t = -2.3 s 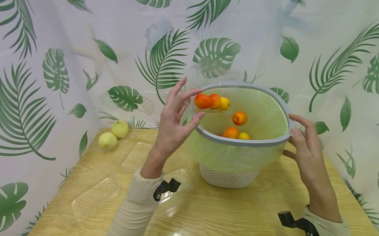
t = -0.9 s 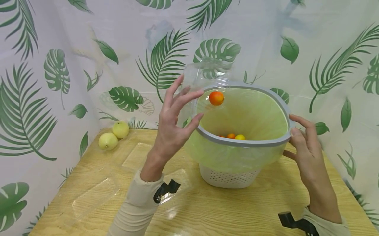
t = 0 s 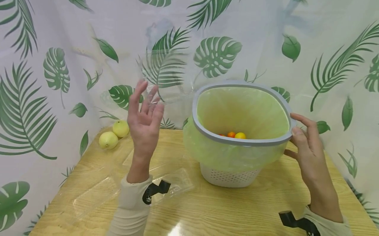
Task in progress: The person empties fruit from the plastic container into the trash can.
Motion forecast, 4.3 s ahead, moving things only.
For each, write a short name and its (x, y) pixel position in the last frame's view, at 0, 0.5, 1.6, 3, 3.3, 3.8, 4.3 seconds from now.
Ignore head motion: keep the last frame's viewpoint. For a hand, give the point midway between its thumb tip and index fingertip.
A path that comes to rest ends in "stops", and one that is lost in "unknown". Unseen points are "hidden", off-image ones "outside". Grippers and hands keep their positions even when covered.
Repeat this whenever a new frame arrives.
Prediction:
clear plastic container: (166, 79) (153, 94) (167, 139) (175, 146) stops
left hand: (164, 98) (145, 107) (164, 126) (169, 128) (165, 120) (146, 106) (124, 113)

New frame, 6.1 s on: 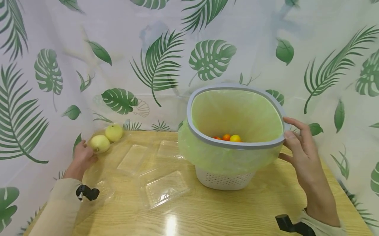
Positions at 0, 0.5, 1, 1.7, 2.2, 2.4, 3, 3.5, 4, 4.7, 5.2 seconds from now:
clear plastic tray: (107, 142) (108, 141) (107, 140) (105, 138) (100, 131) (102, 127) (119, 116) (122, 113) (125, 110) (138, 106) (144, 97)
pale yellow pear: (99, 144) (101, 143) (98, 141) (96, 139) (90, 130) (93, 127) (109, 116) (112, 115) (116, 112) (127, 108) (134, 99)
pale yellow pear: (114, 132) (114, 131) (115, 133) (112, 131) (107, 120) (110, 116) (127, 104) (132, 105) (136, 101) (150, 95) (161, 88)
left hand: (103, 143) (105, 143) (103, 139) (103, 137) (97, 130) (97, 127) (111, 118) (114, 117) (116, 115) (124, 112) (130, 103)

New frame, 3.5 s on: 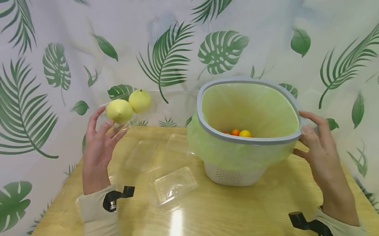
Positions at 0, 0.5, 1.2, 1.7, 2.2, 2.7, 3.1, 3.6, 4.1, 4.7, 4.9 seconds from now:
clear plastic tray: (130, 110) (133, 107) (146, 102) (154, 92) (175, 86) (193, 84) (201, 85) (207, 86) (209, 88) (208, 82) (208, 80)
pale yellow pear: (119, 111) (123, 110) (135, 105) (144, 96) (165, 91) (184, 89) (194, 90) (203, 94) (209, 100) stops
pale yellow pear: (140, 101) (144, 97) (160, 91) (172, 83) (193, 79) (212, 81) (221, 83) (227, 85) (229, 88) (224, 82) (224, 80)
left hand: (121, 114) (123, 112) (132, 109) (138, 99) (158, 95) (178, 93) (190, 94) (202, 98) (211, 108) (214, 111) (214, 111)

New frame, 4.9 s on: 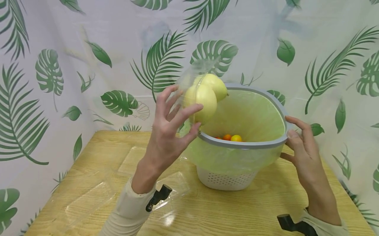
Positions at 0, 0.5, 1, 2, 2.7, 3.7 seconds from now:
clear plastic tray: (198, 87) (191, 81) (173, 88) (113, 97) (102, 115) (104, 145)
pale yellow pear: (200, 103) (213, 133) stops
left hand: (204, 116) (202, 113) (180, 111) (118, 113) (102, 120) (102, 140)

